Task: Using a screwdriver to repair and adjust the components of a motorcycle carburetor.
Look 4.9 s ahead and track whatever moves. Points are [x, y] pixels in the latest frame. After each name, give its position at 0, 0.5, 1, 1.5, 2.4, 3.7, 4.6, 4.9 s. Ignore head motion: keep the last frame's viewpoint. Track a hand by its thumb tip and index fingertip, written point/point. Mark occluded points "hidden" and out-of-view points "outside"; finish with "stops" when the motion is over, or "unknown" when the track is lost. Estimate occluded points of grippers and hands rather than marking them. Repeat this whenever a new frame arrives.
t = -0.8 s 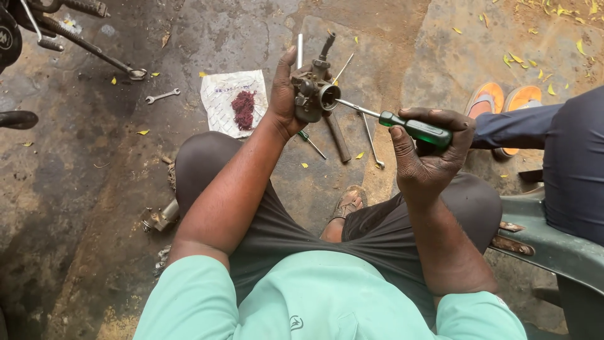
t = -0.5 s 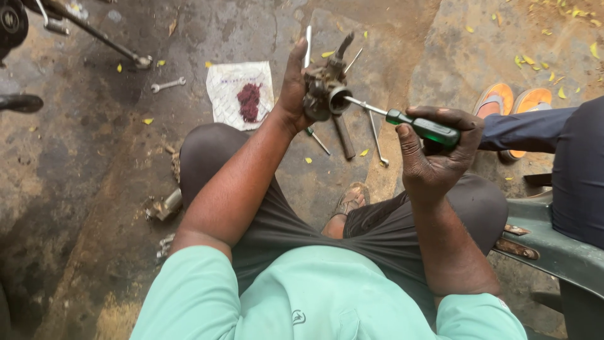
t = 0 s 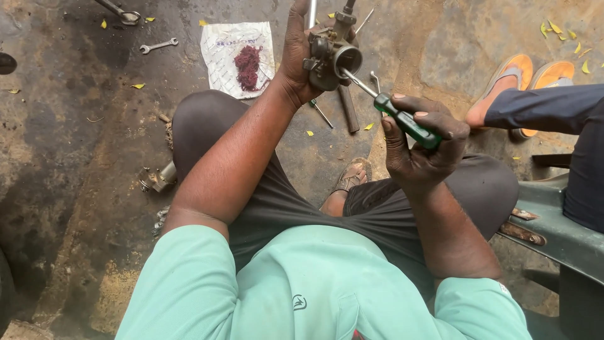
metal carburetor: [333, 57] [343, 71] [338, 61] [340, 67] [365, 58] [379, 76] [364, 89] [360, 83]
large green-handled screwdriver: [391, 110] [391, 105] [370, 102] [397, 96] [399, 76] [400, 113] [395, 92] [427, 68]
left hand: [297, 3]/[353, 26] [322, 13]/[364, 46] [312, 10]/[353, 39] [323, 16]/[354, 44] [375, 77]/[365, 44] [384, 86]/[386, 45] [365, 55]/[377, 76] [359, 52]/[366, 71]
right hand: [387, 120]/[424, 115] [378, 112]/[414, 101] [357, 109]/[382, 117] [384, 100]/[411, 95] [382, 74]/[392, 68] [396, 76]/[385, 72] [368, 101]/[383, 72] [416, 79]/[424, 65]

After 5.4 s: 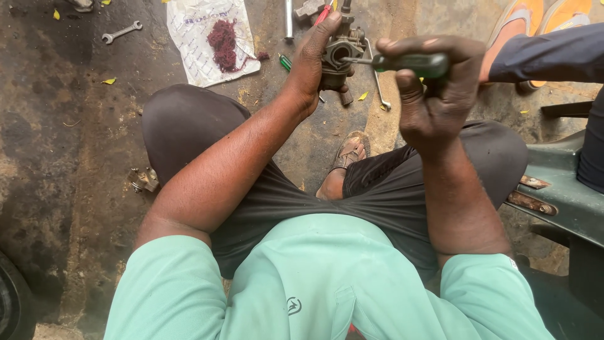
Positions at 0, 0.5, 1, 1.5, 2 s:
metal carburetor: [342, 57] [346, 63] [323, 45] [342, 31] [325, 21]
large green-handled screwdriver: [392, 63] [389, 59] [354, 65] [467, 29] [466, 23]
left hand: [333, 21]/[344, 30] [344, 35]/[341, 42] [310, 15]/[324, 30] [342, 32]/[341, 17] outside/[336, 7]
right hand: [405, 71]/[429, 47] [386, 62]/[414, 39] [349, 74]/[373, 56] [499, 38]/[525, 18] [513, 29]/[544, 8]

